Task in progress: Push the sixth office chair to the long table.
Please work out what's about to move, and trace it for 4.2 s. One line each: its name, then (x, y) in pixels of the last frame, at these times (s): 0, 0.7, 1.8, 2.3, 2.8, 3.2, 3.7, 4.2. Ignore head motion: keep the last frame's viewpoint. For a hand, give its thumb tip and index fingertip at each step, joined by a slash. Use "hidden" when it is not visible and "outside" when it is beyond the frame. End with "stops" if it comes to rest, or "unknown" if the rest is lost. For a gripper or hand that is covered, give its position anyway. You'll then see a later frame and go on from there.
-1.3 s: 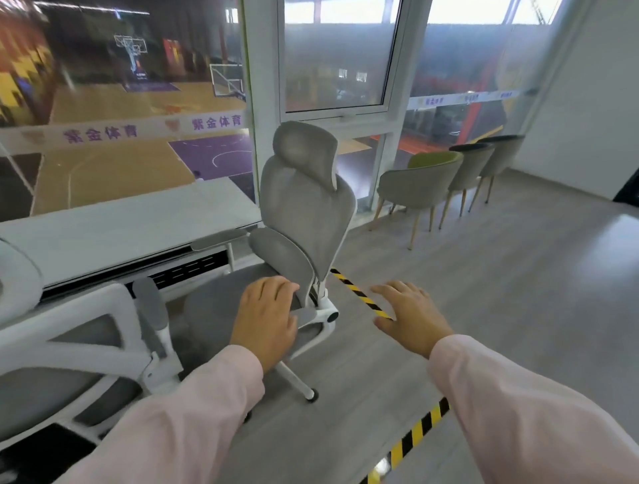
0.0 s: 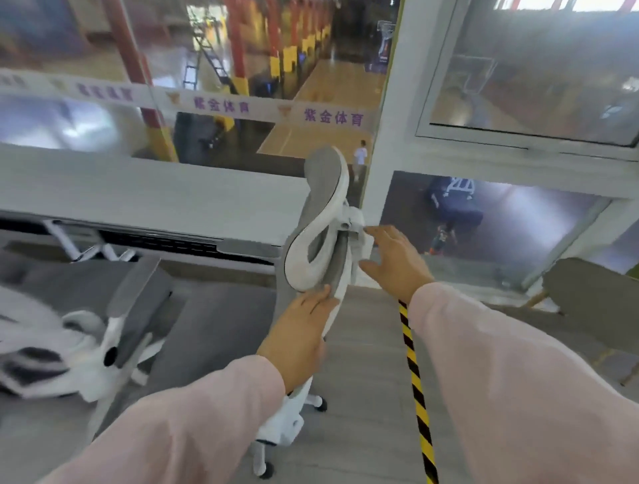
white and gray mesh office chair: (295, 314) (271, 369) outside (95, 427) (71, 387) (69, 383) (70, 381) (26, 413)
left hand: (318, 324)/(341, 286) (235, 403)/(281, 344) outside (43, 403)/(34, 360) (35, 354)/(38, 318) (21, 345)/(28, 309) (25, 344)/(31, 309) outside
right hand: (361, 259)/(364, 227) (334, 283)/(339, 250) outside/(181, 368) (83, 445)/(168, 331) (60, 397)/(152, 305) (75, 381)/(137, 302) (77, 379)/(138, 298) (43, 436)/(92, 347)

